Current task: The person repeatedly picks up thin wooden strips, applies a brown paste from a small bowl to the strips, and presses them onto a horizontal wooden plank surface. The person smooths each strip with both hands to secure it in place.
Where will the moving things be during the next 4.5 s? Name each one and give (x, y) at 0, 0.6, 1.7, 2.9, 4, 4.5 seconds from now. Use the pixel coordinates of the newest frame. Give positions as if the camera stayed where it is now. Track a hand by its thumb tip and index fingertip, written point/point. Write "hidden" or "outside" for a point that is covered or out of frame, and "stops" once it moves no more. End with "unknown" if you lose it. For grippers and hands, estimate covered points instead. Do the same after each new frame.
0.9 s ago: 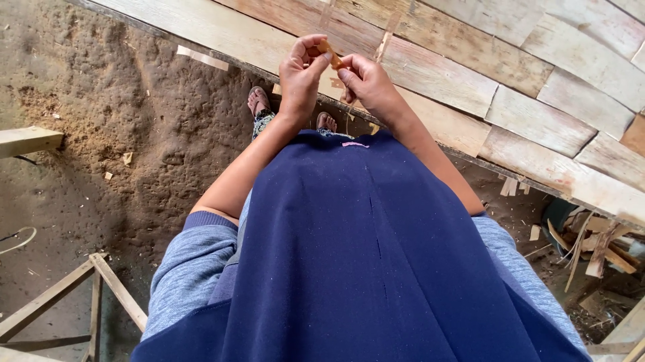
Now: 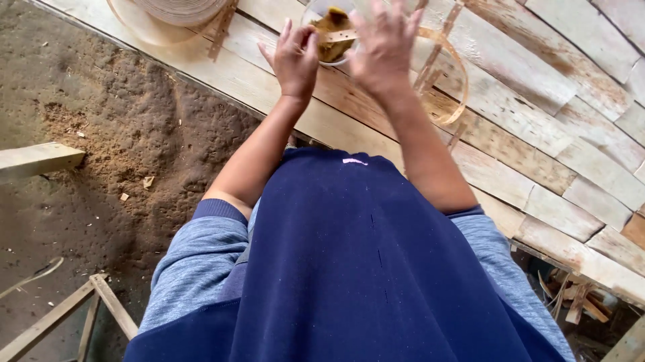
perforated brown tape strip: (428, 33) (397, 35) (471, 188) (408, 203) (416, 210) (425, 203)
left hand: (319, 37)/(320, 35) outside/(293, 4) (461, 194)/(450, 184) (368, 189)/(373, 178) (414, 194)/(422, 173) (417, 194)/(421, 171)
right hand: (362, 52)/(363, 25) (307, 71)/(329, 27) (485, 215)/(479, 219) (419, 183)/(418, 194) (419, 187)/(420, 196) (428, 194)/(429, 200)

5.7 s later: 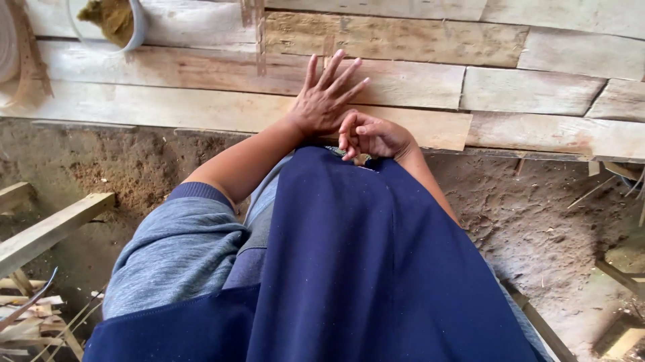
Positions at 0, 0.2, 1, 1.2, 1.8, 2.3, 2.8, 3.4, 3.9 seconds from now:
perforated brown tape strip: (360, 158) (358, 159) (227, 81) (144, 57) (88, 53) outside (129, 125) (283, 146) (306, 139)
left hand: (359, 113)/(370, 80) (355, 109)/(367, 76) (249, 110)/(236, 64) (159, 83)/(170, 86) (87, 45)/(98, 71) outside (149, 151)/(188, 141) (278, 105)/(279, 107) (310, 82)/(304, 83)
right hand: (357, 132)/(344, 133) (356, 132)/(347, 135) (224, 58)/(212, 52) outside (115, 67)/(80, 29) (110, 66)/(81, 27) (94, 83)/(102, 93) (287, 162)/(293, 164) (304, 153)/(308, 155)

